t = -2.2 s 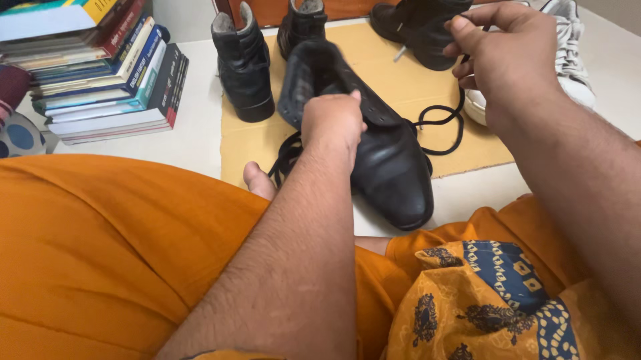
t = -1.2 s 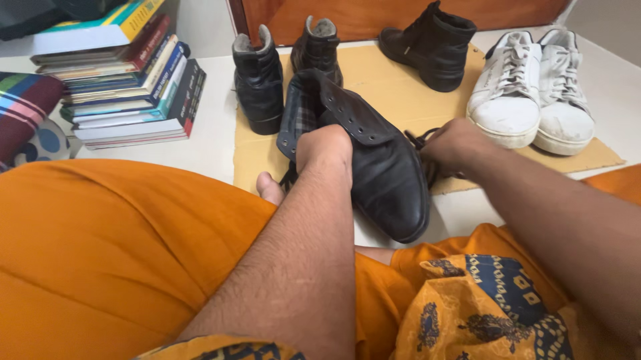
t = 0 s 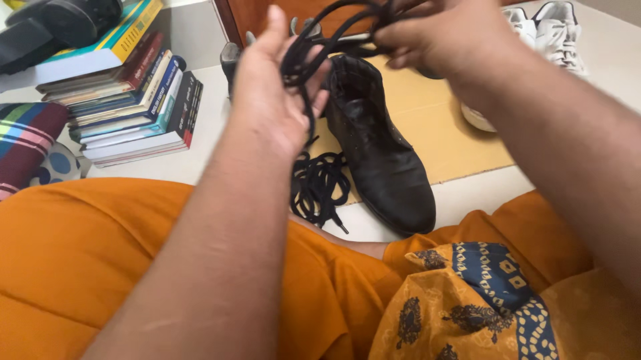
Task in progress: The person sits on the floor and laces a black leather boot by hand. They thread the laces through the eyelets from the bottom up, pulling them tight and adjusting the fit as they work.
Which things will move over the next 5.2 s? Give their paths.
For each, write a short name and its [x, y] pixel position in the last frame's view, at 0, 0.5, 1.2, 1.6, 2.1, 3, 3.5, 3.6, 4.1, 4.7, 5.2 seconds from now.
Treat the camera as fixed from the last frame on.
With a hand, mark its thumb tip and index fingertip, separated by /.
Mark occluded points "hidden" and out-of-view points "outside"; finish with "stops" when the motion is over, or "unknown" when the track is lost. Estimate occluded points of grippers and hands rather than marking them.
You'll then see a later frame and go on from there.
black leather ankle boot: [377, 148] [377, 148] [377, 148] [377, 149] [389, 128] [367, 110] [362, 100] [359, 100] [376, 109] [351, 51] [354, 57]
black shoelace: [319, 45] [308, 173] [287, 176] stops
left hand: [271, 8]/[308, 34] [230, 62]/[250, 89] [244, 72]/[258, 107] [255, 89]/[285, 118] [295, 78]/[290, 103] [344, 128]/[341, 122] [373, 114]/[344, 127] [368, 112]/[365, 136] [337, 124]/[351, 144] [332, 122]/[343, 138] [333, 120]/[343, 137]
right hand: [386, 35]/[386, 27] [317, 172]/[311, 159] [384, 96]/[398, 95] [383, 94]/[385, 78] [379, 72]/[365, 55] [382, 68]/[397, 61] [373, 106]/[372, 124] [376, 109]/[380, 124] [406, 94]/[400, 110] [373, 18]/[365, 31] [378, 30]/[368, 41]

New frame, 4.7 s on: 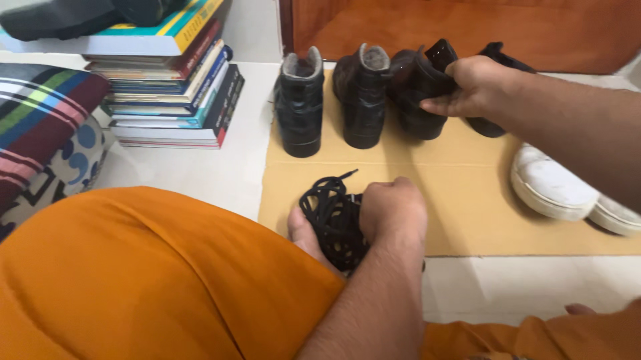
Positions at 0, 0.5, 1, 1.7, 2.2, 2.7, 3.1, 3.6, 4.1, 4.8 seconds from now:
black leather ankle boot: [419, 92] [416, 96] [423, 95] [434, 96] stops
black leather ankle boot: [498, 60] [498, 60] [498, 60] [498, 60] [498, 72] [503, 90] [540, 113] [580, 188] [529, 222] [561, 217]
black shoelace: hidden hidden hidden hidden hidden hidden hidden [540, 134] [486, 169] [555, 177]
left hand: [401, 180]/[405, 195] [403, 179]/[406, 194] [407, 181]/[409, 193] [424, 173]/[423, 186] [435, 163]/[433, 180] [432, 171]/[427, 187] [427, 183]/[423, 196] [436, 236]/[399, 229] [392, 204]/[378, 204] [468, 255]/[447, 169]
right hand: [452, 67]/[438, 76] [452, 77]/[437, 84] [455, 75]/[442, 80] [537, 75]/[533, 98] [526, 62]/[526, 92] [525, 91]/[503, 105] [561, 118]/[531, 129] [639, 190]/[588, 204] [629, 209]/[597, 213] outside/[624, 136]

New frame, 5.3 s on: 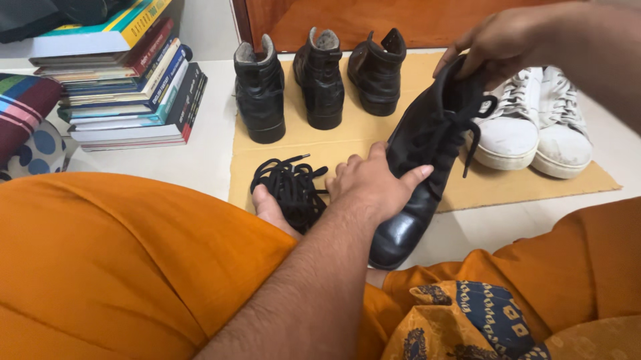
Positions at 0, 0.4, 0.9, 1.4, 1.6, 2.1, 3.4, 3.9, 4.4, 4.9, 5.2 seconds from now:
black leather ankle boot: [429, 155] [401, 160] [400, 175] [407, 181] [402, 187] [402, 187] [402, 187] [404, 207] [401, 213] [400, 210] [394, 183]
black shoelace: [456, 128] [414, 137] [412, 141] [414, 120] [409, 130] [412, 133] [408, 137] [410, 140] [409, 142] [407, 145] [402, 143]
left hand: [430, 172]/[380, 148] [415, 192]/[365, 164] [374, 167]/[350, 152] [380, 157]/[383, 147] [385, 139]/[389, 149] [400, 134]/[402, 139] [385, 144]/[380, 159] [399, 158]/[392, 144] [398, 153]/[394, 145] [377, 133]/[371, 143] [317, 116]/[310, 132]
right hand: [470, 68]/[448, 71] [403, 89]/[401, 79] [447, 98]/[441, 108] [404, 135]/[420, 143] [405, 136]/[414, 148] [405, 149]/[406, 159] [397, 154]/[407, 163] [396, 181]/[390, 177] [389, 187]/[380, 181] [380, 178]/[378, 187] [402, 151]/[397, 168]

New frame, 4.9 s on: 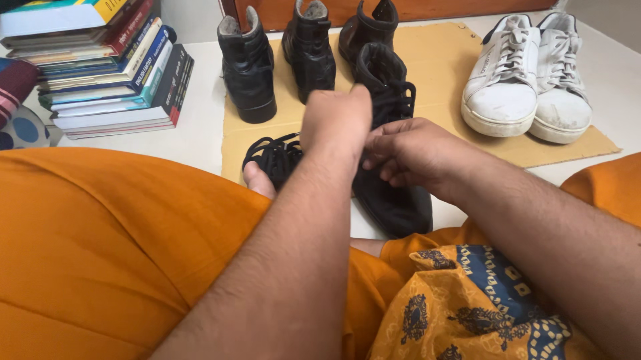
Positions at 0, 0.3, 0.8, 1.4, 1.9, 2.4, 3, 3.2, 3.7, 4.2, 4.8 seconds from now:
black leather ankle boot: [389, 175] [382, 148] [391, 144] [391, 146] [395, 142] [392, 144] [388, 157] [382, 152] [384, 144] [389, 133] [389, 133]
black shoelace: [393, 103] [388, 101] [398, 112] [402, 96] [400, 104] [400, 97] [376, 116] [363, 113] [379, 122] [399, 109] [394, 96]
left hand: [361, 92]/[356, 107] [296, 77]/[291, 98] [357, 98]/[348, 99] [372, 132]/[365, 111] [377, 135]/[367, 119] [373, 125]/[353, 120] [368, 70]/[372, 80] [328, 66]/[338, 77] [315, 76]/[293, 72] [377, 83]/[378, 89] [378, 80]/[374, 72]
right hand: [367, 143]/[365, 152] [389, 113]/[384, 131] [411, 101]/[410, 85] [445, 77]/[455, 75] [431, 98]/[440, 76] [406, 93]/[417, 88] [376, 99]/[372, 102] [370, 108]/[365, 118] [390, 104]/[386, 116] [421, 95]/[424, 84] [408, 94]/[409, 80]

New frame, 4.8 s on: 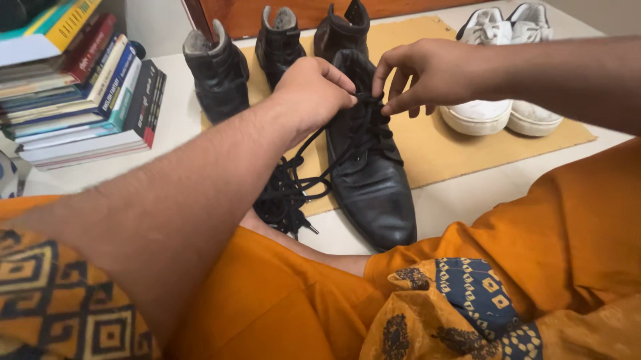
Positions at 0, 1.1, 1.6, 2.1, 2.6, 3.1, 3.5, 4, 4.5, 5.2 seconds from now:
black shoelace: [369, 118] [366, 126] [373, 117] [367, 130] [370, 107] [367, 114] [370, 103] [377, 117] [375, 133] [370, 123]
left hand: [353, 101]/[348, 93] [362, 111]/[343, 102] [346, 121]/[335, 113] [366, 121]/[343, 116] [332, 114]/[312, 106] [326, 109]/[320, 109] [309, 121]/[311, 112] [279, 138]/[267, 120] [337, 111]/[348, 77] [341, 98]/[343, 94]
right hand: [384, 115]/[384, 99] [375, 123]/[382, 97] [406, 122]/[412, 108] [380, 135]/[381, 111] [435, 96]/[437, 80] [382, 106]/[382, 89] [423, 84]/[425, 74] [460, 103]/[451, 97] [368, 111]/[364, 95] [361, 107]/[361, 106]

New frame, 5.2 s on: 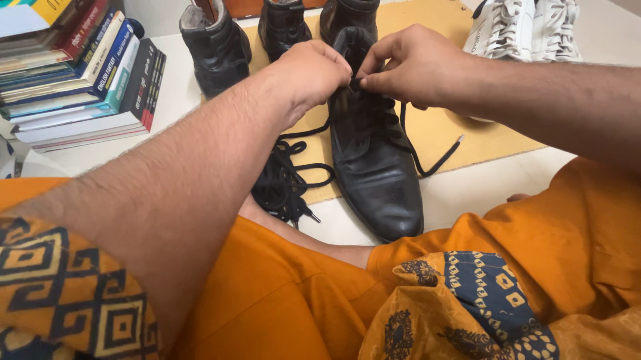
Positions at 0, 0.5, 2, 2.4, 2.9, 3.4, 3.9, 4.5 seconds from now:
black shoelace: [377, 105] [376, 98] [381, 93] [383, 96] [380, 98] [383, 94] [379, 96] [370, 86]
left hand: [347, 77]/[350, 73] [336, 80]/[337, 74] [341, 86]/[338, 96] [342, 86]/[343, 93] [343, 88]/[343, 96] [343, 88]/[341, 93] [343, 88]/[338, 97] [345, 77]/[340, 88]
right hand: [368, 86]/[369, 86] [389, 73]/[388, 66] [438, 40]/[438, 40] [391, 51]/[389, 42] [379, 78]/[382, 69] [432, 70]/[432, 71] [379, 61]/[383, 58] [372, 71]/[377, 70]

